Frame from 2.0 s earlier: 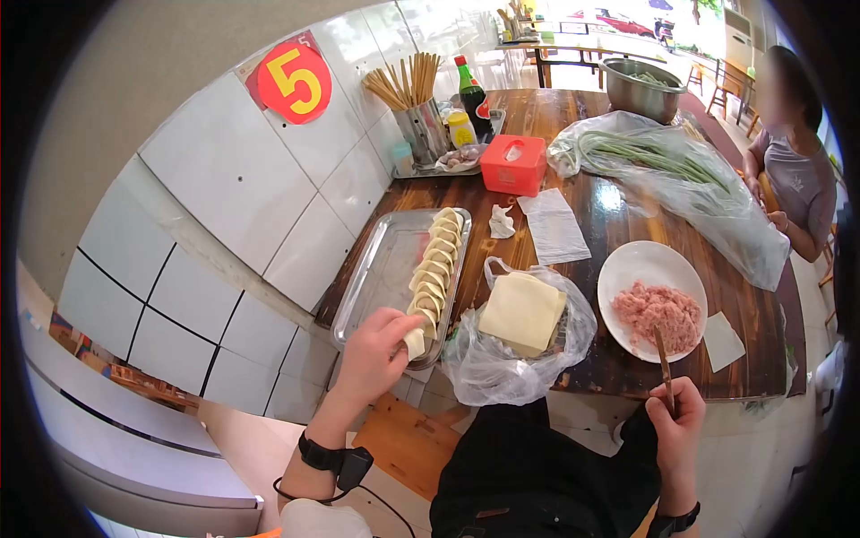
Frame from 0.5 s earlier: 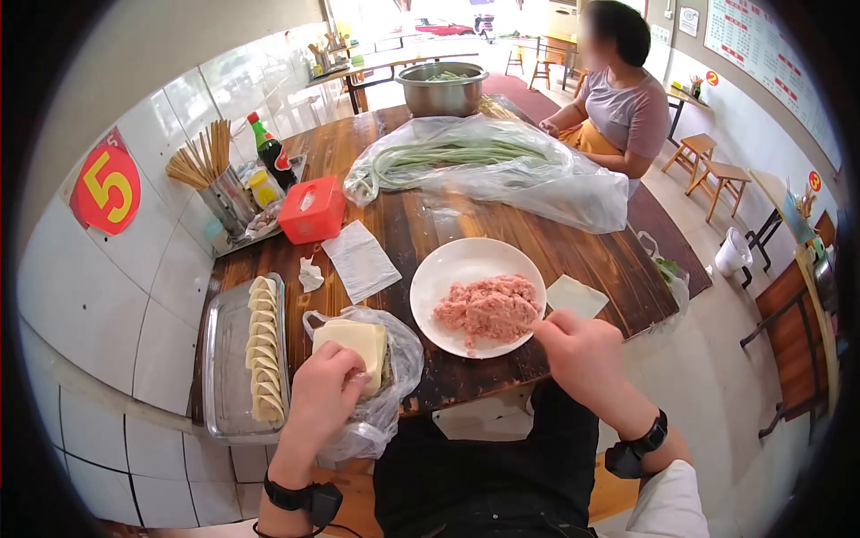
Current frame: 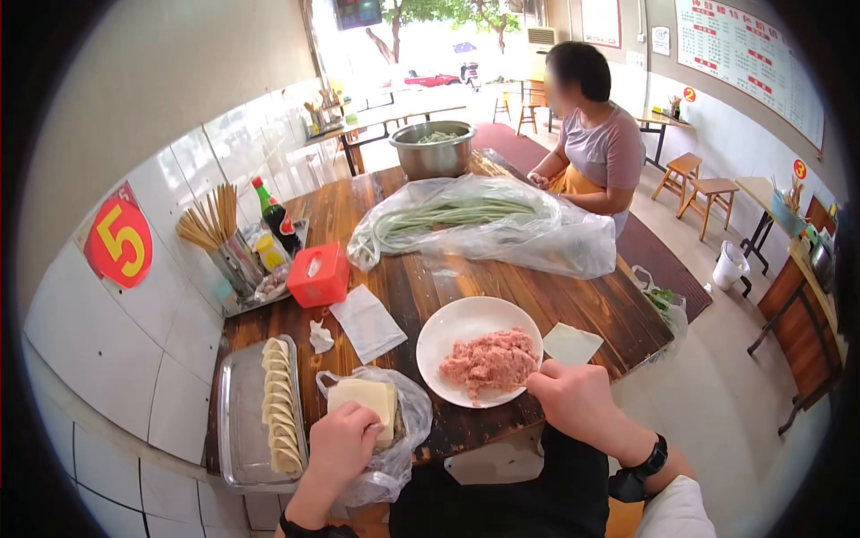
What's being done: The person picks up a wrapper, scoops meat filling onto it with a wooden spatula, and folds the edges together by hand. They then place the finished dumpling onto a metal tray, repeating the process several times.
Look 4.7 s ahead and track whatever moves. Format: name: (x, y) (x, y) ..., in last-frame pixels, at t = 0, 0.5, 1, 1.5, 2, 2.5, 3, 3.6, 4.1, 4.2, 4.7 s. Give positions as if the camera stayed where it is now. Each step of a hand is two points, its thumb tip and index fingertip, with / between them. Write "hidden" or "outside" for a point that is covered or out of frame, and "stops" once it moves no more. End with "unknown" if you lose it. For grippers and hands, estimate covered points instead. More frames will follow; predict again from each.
dumpling wrapper: (365, 403) (364, 402) (368, 392) (365, 395) (365, 398) (358, 401) (323, 392) (353, 400) (343, 402) (319, 392) (513, 476)
left hand: (380, 428)/(374, 426) (387, 452)/(389, 434) (388, 431)/(388, 414) (387, 430)/(376, 420) (375, 423)/(371, 421) (346, 401)/(347, 406) (299, 378)/(314, 378) (351, 408)/(346, 407) (325, 394)/(328, 395) (302, 388)/(319, 386) (483, 463)/(504, 447)

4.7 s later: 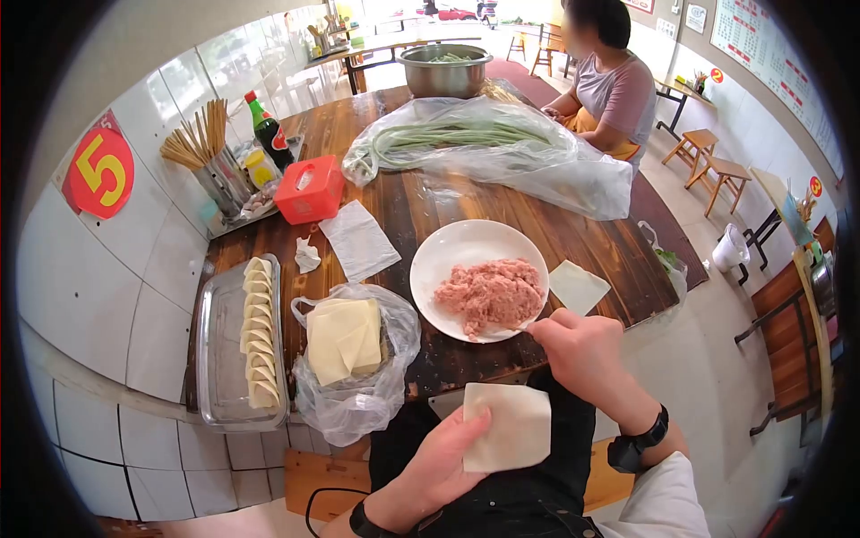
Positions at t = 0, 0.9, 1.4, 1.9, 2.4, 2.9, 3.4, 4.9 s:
wooden spatula: (520, 330) (498, 362) (509, 328) (465, 384) (470, 362) (520, 313) (507, 326) (436, 364)
dumpling wrapper: (508, 426) (460, 368) (464, 378) (453, 365) (442, 377) (455, 376) (459, 374) (472, 375)
left hand: (478, 409)/(501, 393) (430, 350)/(456, 333) (434, 372)/(458, 349) (438, 364)/(450, 334) (433, 358)/(444, 333) (449, 357)/(459, 335) (454, 352)/(464, 332) (471, 380)/(481, 355)
right hand: (551, 339)/(545, 336) (538, 374)/(530, 369) (530, 365)/(528, 356) (478, 382)/(475, 365) (498, 375)/(501, 354) (539, 327)/(548, 319) (528, 344)/(539, 337) (485, 364)/(488, 358)

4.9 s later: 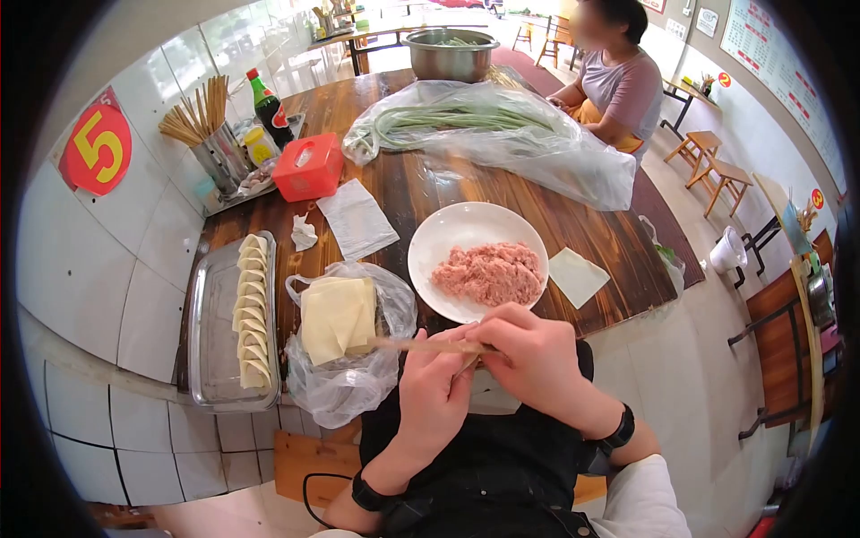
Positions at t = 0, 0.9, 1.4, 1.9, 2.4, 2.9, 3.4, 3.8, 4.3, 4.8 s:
wooden spatula: (433, 346) (525, 310) (510, 317) (527, 320) (537, 303) (526, 308) (512, 298) (478, 293) (507, 310) (512, 311)
dumpling wrapper: (469, 358) (253, 396) (256, 389) stops
dumpling wrapper: (336, 317) (336, 317) (336, 317) (341, 307) (349, 306) (373, 358) (484, 352) (472, 367) (476, 357) (466, 377)
left hand: (467, 363)/(479, 338) (251, 402)/(246, 365) (255, 393)/(243, 370) (346, 330)/(322, 312) (349, 323)/(337, 317) (333, 355)/(378, 306) (478, 363)/(488, 312) (418, 351)/(477, 333) (420, 353)/(473, 334) (424, 370)/(453, 340)
right hand: (482, 347)/(486, 341) (510, 359)/(520, 351) (505, 358)/(515, 355) (542, 337)/(544, 325) (557, 314)/(562, 305) (552, 318)/(553, 318) (509, 351)/(516, 345) (484, 347)/(490, 342) (503, 359)/(509, 357) (545, 341)/(542, 332)

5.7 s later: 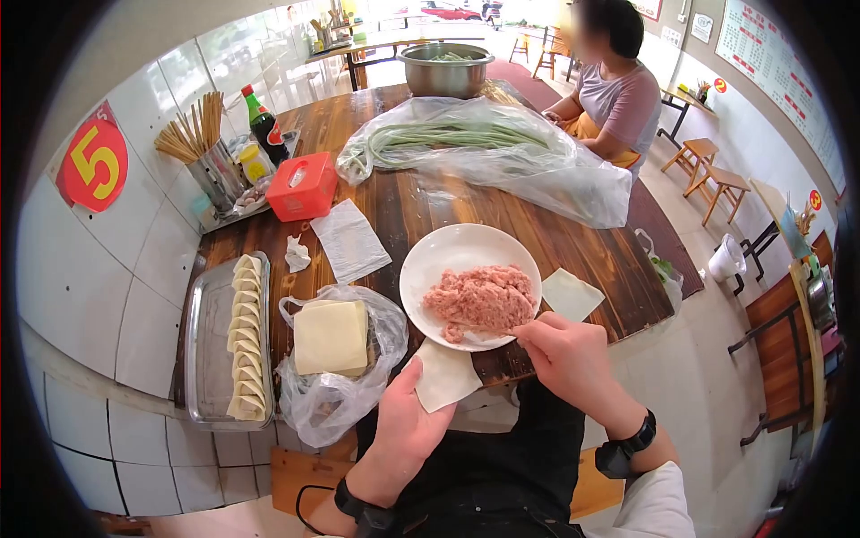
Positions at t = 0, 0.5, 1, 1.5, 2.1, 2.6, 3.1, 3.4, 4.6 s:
wooden spatula: (505, 332) (479, 374) (495, 361) (498, 345) (401, 406) (476, 358) (508, 336) (498, 337) (421, 369)
left hand: (415, 355)/(441, 338) (416, 358)/(442, 339) (412, 356)/(437, 339) (404, 378)/(431, 353) (419, 364)/(443, 334) (432, 365)/(448, 343) (439, 361)/(450, 336) (444, 360)/(455, 338) (454, 374)/(460, 361)
right hand: (528, 339)/(527, 338) (525, 393)/(511, 382) (525, 371)/(521, 367) (517, 376)/(513, 363) (454, 404)/(447, 388) (510, 367)/(517, 356) (532, 348)/(541, 340) (519, 352)/(531, 350) (473, 370)/(479, 360)

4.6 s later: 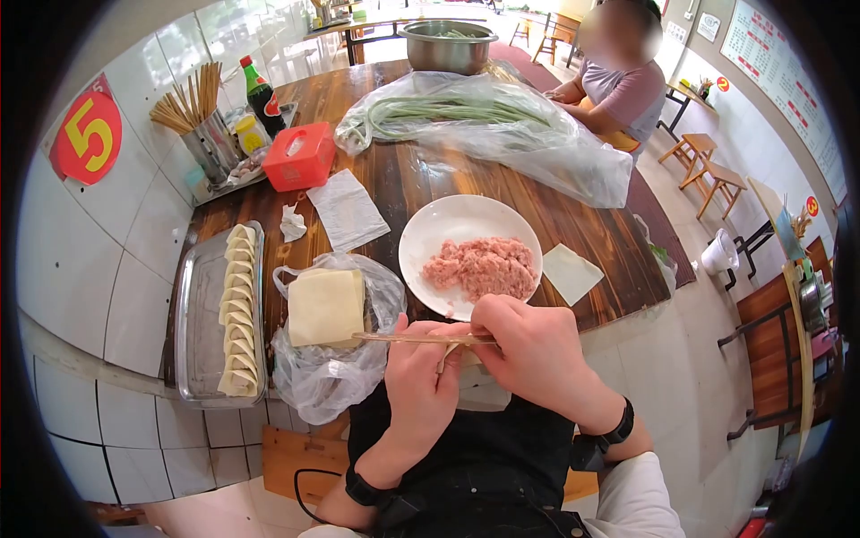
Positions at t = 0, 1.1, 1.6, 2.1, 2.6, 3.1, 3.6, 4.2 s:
wooden spatula: (423, 338) (502, 276) (491, 285) (531, 298) (527, 312) (524, 301) (526, 304) (495, 345)
dumpling wrapper: (454, 352) (206, 255) (220, 238) stops
dumpling wrapper: (325, 307) (325, 307) (325, 307) (325, 297) (327, 302) (448, 386) (428, 364) (437, 349)
left hand: (456, 345)/(463, 330) (202, 262)/(207, 234) (225, 247)/(216, 218) (351, 332)/(343, 312) (303, 286)/(310, 281) (411, 378)/(439, 346) (407, 356)/(427, 336) (408, 329)/(434, 312)
right hand: (477, 340)/(484, 329) (492, 337)/(497, 315) (489, 337)/(494, 323) (562, 314)/(555, 311) (566, 322)/(566, 325) (550, 309)/(551, 310) (549, 311)/(553, 312) (544, 363)/(535, 351)

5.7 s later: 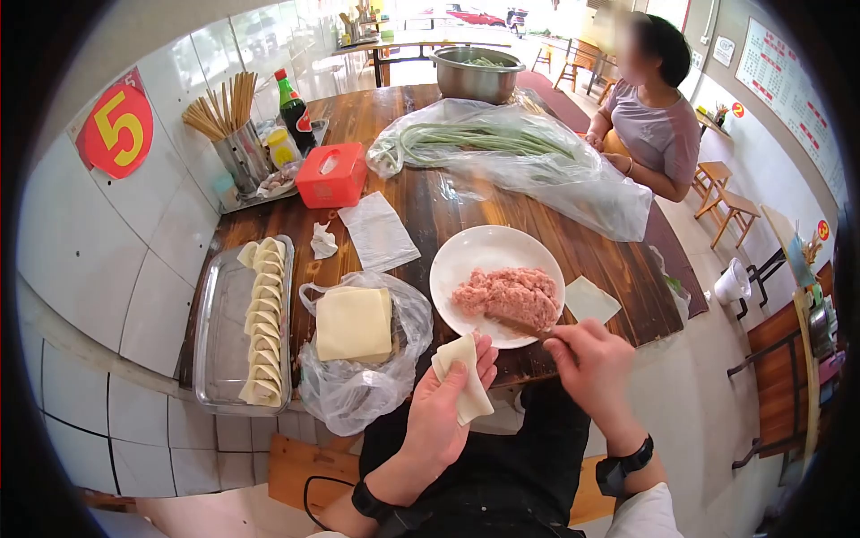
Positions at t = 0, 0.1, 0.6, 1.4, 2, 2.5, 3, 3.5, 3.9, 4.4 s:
wooden spatula: (527, 328) (539, 318) (519, 335) (509, 354) (447, 362) (507, 306) (551, 320) (544, 324) (549, 330) (562, 334)
dumpling wrapper: (462, 377) (464, 376) (472, 373) (474, 366) (478, 372) (474, 382) (235, 263) (248, 263) (249, 265) (253, 267)
right hand: (552, 342)/(559, 333) (562, 333)/(571, 329) (536, 353)/(545, 354) (501, 368)/(503, 359) (495, 360)/(500, 356) (486, 380)/(497, 367) (533, 370)/(541, 361) (530, 368)/(538, 364) (549, 363)/(551, 360) (591, 353)/(592, 353)

